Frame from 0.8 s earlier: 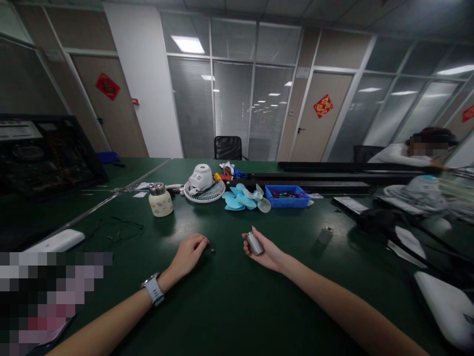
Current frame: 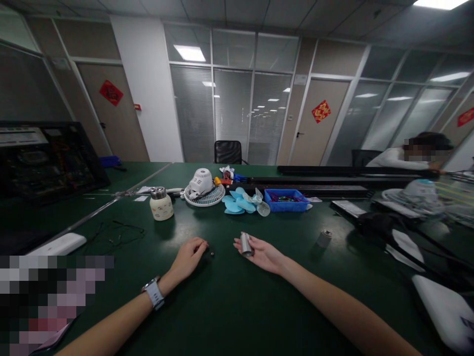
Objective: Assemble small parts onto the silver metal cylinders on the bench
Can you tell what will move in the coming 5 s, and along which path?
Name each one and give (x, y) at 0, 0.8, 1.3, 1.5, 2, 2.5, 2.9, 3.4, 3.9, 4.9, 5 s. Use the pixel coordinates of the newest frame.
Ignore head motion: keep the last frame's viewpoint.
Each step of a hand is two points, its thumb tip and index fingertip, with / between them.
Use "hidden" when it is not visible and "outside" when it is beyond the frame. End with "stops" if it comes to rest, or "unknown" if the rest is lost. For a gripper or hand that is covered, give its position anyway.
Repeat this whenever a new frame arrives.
silver metal cylinder: (246, 244) (280, 226) (315, 223) stops
silver metal cylinder: (324, 238) (324, 238) (324, 238) (324, 238) (324, 238) (324, 238) (324, 238) (324, 238) (325, 237) (233, 258) (232, 259)
small dark metal part: (212, 254) (212, 254) (212, 254) (212, 254) (213, 256) (314, 212) (314, 218) (314, 219) hidden hidden hidden
left hand: (208, 241)/(208, 252) (208, 243)/(208, 252) (207, 242)/(206, 252) (207, 241)/(206, 251) (203, 240)/(204, 252) (205, 242)/(205, 251) (205, 241)/(205, 251) (205, 242)/(205, 252) (206, 243)/(205, 252) (230, 252)/(231, 248) (223, 251)/(224, 246)
right hand: (249, 241)/(243, 232) (275, 233)/(274, 221) (313, 224)/(309, 217) (276, 224)/(274, 215) (213, 256)/(213, 254) (318, 213)/(313, 214) (319, 217)/(315, 217) (319, 217)/(314, 217) (320, 238)/(321, 232) (223, 269)/(229, 256) (223, 270)/(229, 256)

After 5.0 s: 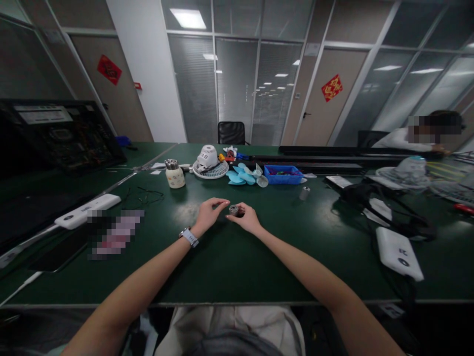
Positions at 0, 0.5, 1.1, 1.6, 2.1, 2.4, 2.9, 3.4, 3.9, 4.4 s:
silver metal cylinder: (234, 211) (247, 211) (247, 210) (266, 202) (313, 206) stops
small dark metal part: (228, 203) (221, 215) (218, 215) (218, 215) (218, 215) (218, 215) (228, 214) (310, 198) stops
left hand: (227, 204)/(228, 203) (221, 215)/(221, 212) (215, 205)/(217, 208) (214, 205)/(216, 208) (214, 205)/(216, 207) (214, 204)/(214, 206) (214, 205)/(214, 207) stops
right hand: (227, 217)/(232, 210) (241, 217)/(244, 209) (245, 210)/(244, 205) (262, 205)/(266, 198) (305, 203)/(321, 200) (244, 216)/(245, 208) (229, 215)/(230, 212) (312, 197)/(314, 198) stops

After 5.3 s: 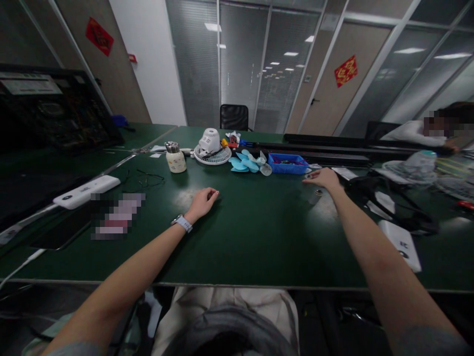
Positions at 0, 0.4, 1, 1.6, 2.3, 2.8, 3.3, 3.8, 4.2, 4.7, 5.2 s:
silver metal cylinder: (310, 180) (244, 194) (238, 198) (244, 199) (256, 198) (255, 200) (260, 199) (317, 200) (314, 196) (319, 199) (319, 199)
small dark metal part: hidden (241, 194) (236, 193) (221, 199) (220, 200) stops
left hand: (219, 193)/(218, 195) (238, 199)/(239, 192) (235, 188)/(231, 181) (222, 193)/(223, 195) (212, 192)/(218, 196) (214, 191)/(217, 200) (208, 191)/(215, 196) (209, 197)/(213, 202) stops
right hand: (304, 182)/(310, 178) (241, 203)/(241, 195) (232, 205)/(234, 196) (237, 207)/(242, 196) (257, 193)/(250, 195) (254, 195)/(250, 195) (256, 200)/(257, 192) (306, 199)/(313, 196) (305, 195)/(311, 191) (304, 194)/(318, 182) (218, 201)/(220, 199)

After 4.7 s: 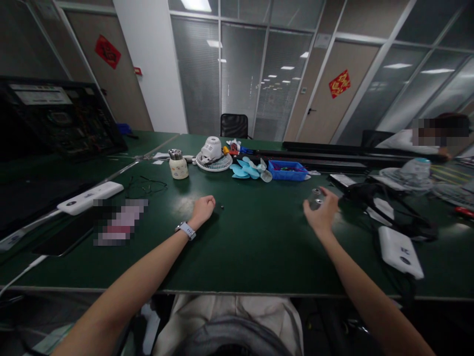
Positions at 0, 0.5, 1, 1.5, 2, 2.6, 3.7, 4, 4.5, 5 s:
silver metal cylinder: (313, 195) (313, 195) (313, 195) (313, 195) (317, 194) (275, 189) (238, 207) (243, 206) (259, 203) (258, 204)
small dark metal part: (222, 207) (219, 208) (318, 191) (317, 199) hidden hidden hidden hidden hidden hidden
left hand: (211, 204)/(214, 208) (210, 203)/(213, 207) (210, 203)/(215, 207) (211, 203)/(216, 207) (211, 203)/(215, 208) (214, 201)/(220, 204) (224, 204)/(219, 191) (224, 204)/(222, 192) (214, 191)/(216, 210) (211, 191)/(214, 206)
right hand: (304, 200)/(317, 188) (219, 207)/(222, 205) (320, 190)/(321, 190) (319, 200)/(320, 200) (310, 192)/(317, 191) (272, 190)/(273, 177) (233, 217)/(234, 203) (235, 214)/(239, 203) (258, 201)/(250, 203) (257, 202)/(252, 203)

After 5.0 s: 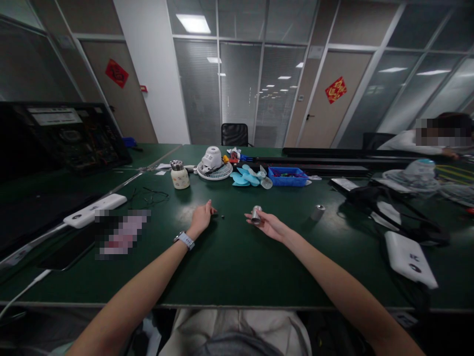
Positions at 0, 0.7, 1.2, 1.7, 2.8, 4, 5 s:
silver metal cylinder: (256, 214) (258, 216) (312, 217) (311, 212) (318, 216) stops
small dark metal part: (222, 217) (222, 217) (222, 217) (222, 217) (215, 216) (318, 200) (317, 206)
right hand: (256, 211)/(252, 211) (255, 209)/(253, 211) (308, 219)/(307, 211) (308, 214)/(306, 207) (215, 218)/(218, 215) (323, 203)/(316, 197) (325, 209)/(319, 205)

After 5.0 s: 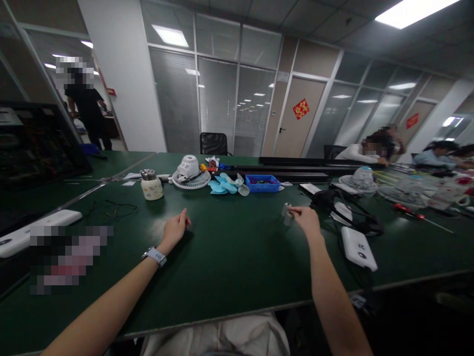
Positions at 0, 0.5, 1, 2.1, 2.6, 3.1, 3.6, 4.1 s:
silver metal cylinder: (286, 210) (286, 210) (289, 209) (216, 222) (229, 219) (229, 218) (229, 220) (270, 219)
silver metal cylinder: (288, 219) (293, 216) hidden (298, 213) stops
small dark metal part: hidden hidden hidden (215, 217) (201, 224) stops
left hand: (187, 210)/(190, 225) (188, 211)/(190, 226) (188, 211)/(191, 226) (215, 217)/(215, 216) (205, 226)/(201, 219) (198, 215)/(195, 212) (198, 215)/(195, 214) (190, 209)/(187, 209)
right hand: (294, 212)/(289, 209) (286, 220)/(290, 209) (285, 215)/(293, 202) (209, 226)/(212, 219) (222, 220)/(225, 215) (227, 215)/(228, 214) (230, 211)/(226, 215) (265, 222)/(266, 213)

